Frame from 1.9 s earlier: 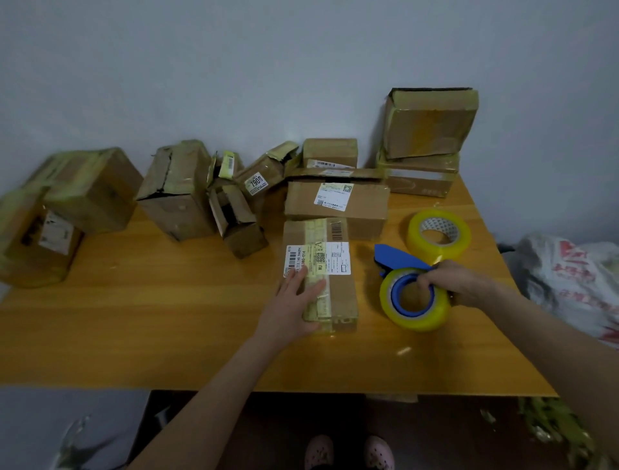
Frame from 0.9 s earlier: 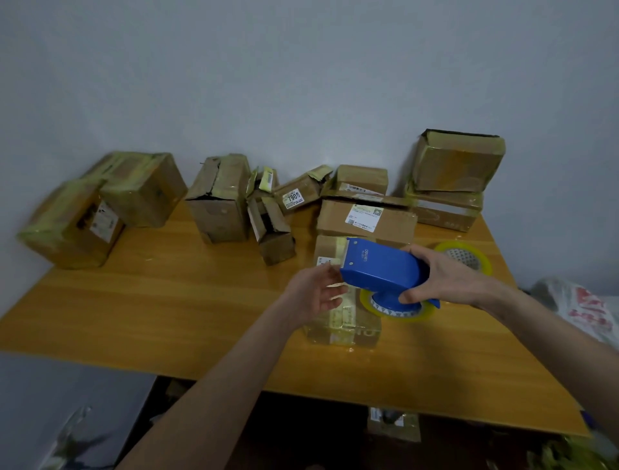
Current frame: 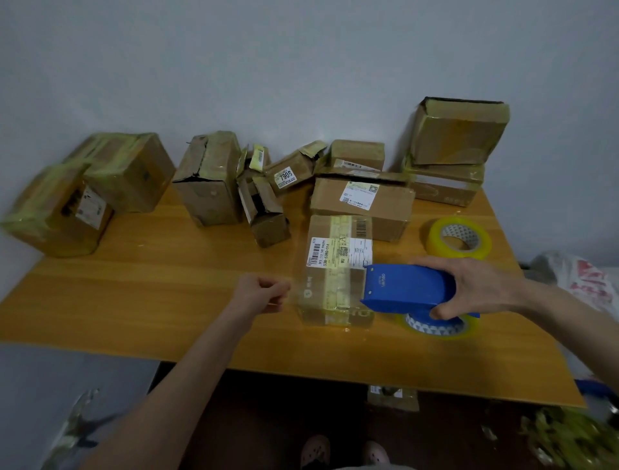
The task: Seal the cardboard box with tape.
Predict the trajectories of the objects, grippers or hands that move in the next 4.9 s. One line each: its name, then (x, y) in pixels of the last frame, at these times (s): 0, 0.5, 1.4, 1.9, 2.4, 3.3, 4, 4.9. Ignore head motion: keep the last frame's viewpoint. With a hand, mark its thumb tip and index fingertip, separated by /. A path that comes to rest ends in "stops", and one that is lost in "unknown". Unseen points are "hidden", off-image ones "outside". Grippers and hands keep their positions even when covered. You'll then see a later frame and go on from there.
blue tape dispenser with yellowish tape roll: (418, 296) (424, 305) (424, 312) (416, 315) (428, 315) (429, 320) (443, 302) (436, 297)
left hand: (289, 286)/(288, 290) (291, 294)/(289, 301) (295, 301)/(292, 305) (304, 289)/(307, 270) (357, 327)/(367, 292) (358, 326)/(369, 293) (362, 325)/(366, 291) (306, 291)/(300, 290)
right hand: (430, 315)/(405, 274) (441, 326)/(416, 286) (439, 332)/(417, 294) (427, 339)/(411, 299) (438, 336)/(420, 289) (437, 337)/(421, 303) (429, 293)/(430, 277) (364, 296)/(367, 292)

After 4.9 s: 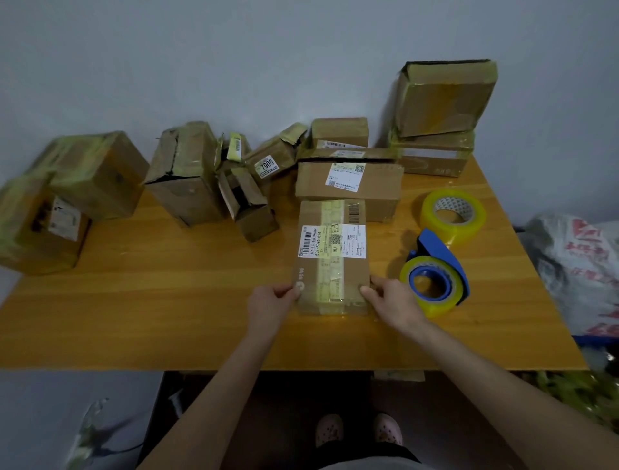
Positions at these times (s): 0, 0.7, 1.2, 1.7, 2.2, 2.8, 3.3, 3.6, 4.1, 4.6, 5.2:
blue tape dispenser with yellowish tape roll: (435, 275) (435, 275) (435, 275) (435, 275) (427, 278) (438, 266) (431, 275) (431, 274) (447, 275) (421, 217) (389, 255)
left hand: (299, 284)/(293, 283) (307, 313)/(293, 293) (311, 304)/(297, 260) (301, 269)/(294, 245) (313, 284)/(323, 238) (323, 273)/(307, 241) (349, 309)/(336, 249) (354, 304)/(340, 250) (361, 269)/(333, 236) (352, 184)/(362, 209) (328, 246)/(330, 258)
right hand: (359, 283)/(362, 277) (351, 311)/(373, 281) (349, 302)/(353, 258) (342, 320)/(312, 286) (411, 253)/(419, 241) (351, 281)/(359, 265) (420, 258)/(447, 236) (438, 278)/(455, 281) (450, 282)/(451, 270) (423, 247)/(410, 208) (396, 278)/(373, 221)

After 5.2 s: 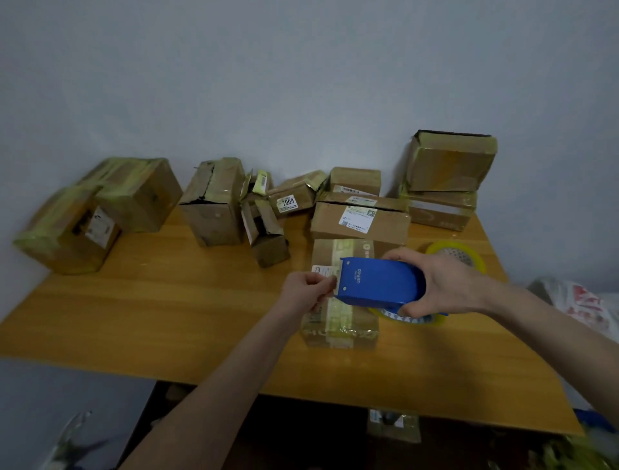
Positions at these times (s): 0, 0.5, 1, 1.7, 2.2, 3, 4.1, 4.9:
blue tape dispenser with yellowish tape roll: (389, 288) (427, 325) (442, 329) (442, 333) (423, 335) (453, 339) (439, 338) (437, 317)
left hand: (335, 277)/(336, 288) (296, 305)/(293, 316) (299, 311)/(295, 323) (295, 316)/(292, 327) (300, 318)/(293, 324) (352, 350)/(368, 314) stops
right hand: (395, 312)/(377, 258) (433, 344)/(404, 300) (448, 350)/(422, 303) (448, 351)/(427, 307) (427, 355)/(410, 313) (458, 364)/(433, 315) (424, 349)/(407, 321) (436, 305)/(430, 317)

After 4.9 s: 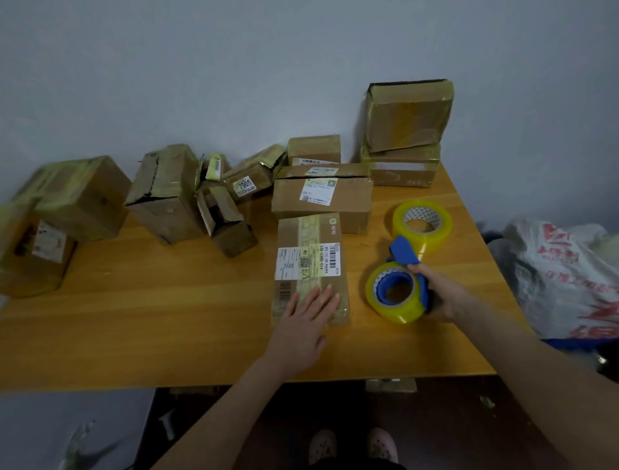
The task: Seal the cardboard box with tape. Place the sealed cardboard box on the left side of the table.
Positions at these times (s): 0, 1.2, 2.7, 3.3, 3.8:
cardboard box with yellow tape stripe and white label: (309, 268) (304, 268) (190, 189) outside outside
left hand: (326, 331)/(336, 291) (303, 323)/(274, 288) (196, 210)/(185, 212) outside outside
right hand: (403, 268)/(400, 281) (321, 317)/(346, 270) (244, 221)/(260, 197) (31, 166)/(66, 167) outside/(20, 176)

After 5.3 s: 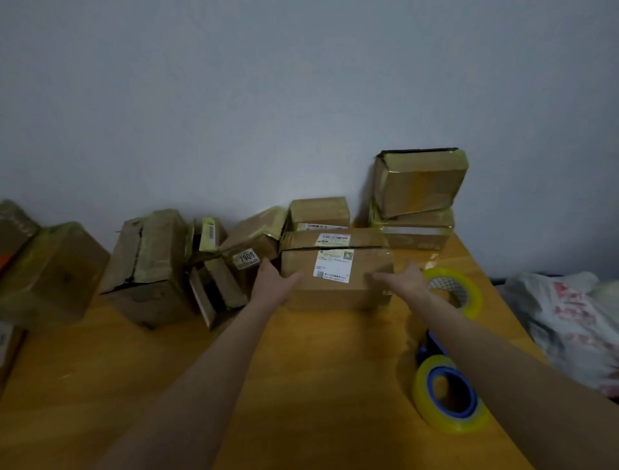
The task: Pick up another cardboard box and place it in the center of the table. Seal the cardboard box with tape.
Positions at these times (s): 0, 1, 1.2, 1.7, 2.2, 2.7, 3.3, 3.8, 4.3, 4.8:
blue tape dispenser with yellowish tape roll: (447, 384) (447, 384) (447, 384) (447, 384) (447, 384) (447, 384) (447, 384) (447, 384) (452, 385) (442, 328)
wide brown cardboard box with white shipping label: (337, 269) (342, 352) (350, 378) (333, 356) (339, 374) (346, 385) (350, 385) (349, 392) (350, 394) (350, 398)
left hand: (303, 272)/(264, 259) (281, 360)/(266, 356) (292, 376)/(266, 368) (286, 359)/(256, 339) (316, 382)/(287, 332) (322, 405)/(305, 354) (342, 439)/(331, 352) (334, 444)/(329, 366) (324, 444)/(317, 364) (325, 444)/(312, 365)
right hand: (371, 275)/(403, 264) (381, 361)/(404, 337) (386, 365)/(408, 343) (383, 346)/(395, 340) (388, 366)/(388, 319) (388, 371)/(387, 346) (350, 372)/(351, 305) (374, 370)/(360, 327) (461, 389)/(485, 401) (445, 328)/(445, 312)

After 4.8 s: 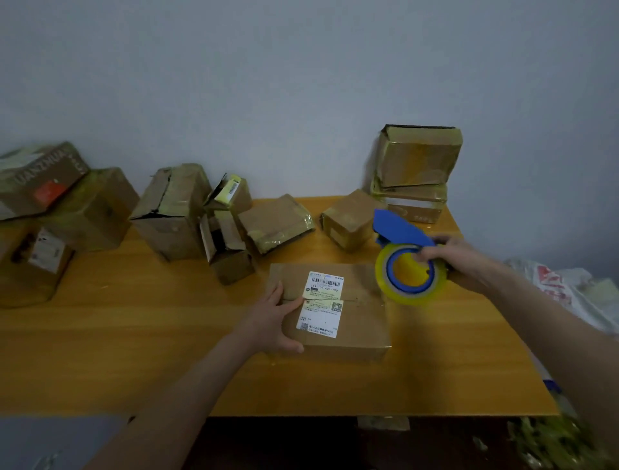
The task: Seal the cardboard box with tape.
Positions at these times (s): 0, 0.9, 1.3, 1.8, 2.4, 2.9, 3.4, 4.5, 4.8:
blue tape dispenser with yellowish tape roll: (407, 260) (328, 277) (314, 279) (323, 280) (328, 283) (327, 283) (325, 285) (388, 292) (424, 294)
left hand: (303, 348)/(301, 292) (284, 269)/(287, 286) (266, 276)/(268, 279) (236, 288)/(236, 298) (260, 297)/(258, 288) (275, 301)/(263, 286) (300, 352)/(284, 289) (348, 355)/(340, 289) (342, 353)/(336, 291)
right hand: (410, 262)/(413, 252) (335, 294)/(333, 269) (322, 293)/(306, 261) (331, 292)/(311, 261) (333, 295)/(317, 263) (331, 293)/(318, 264) (328, 297)/(309, 259) (392, 302)/(370, 269) (431, 308)/(406, 276)

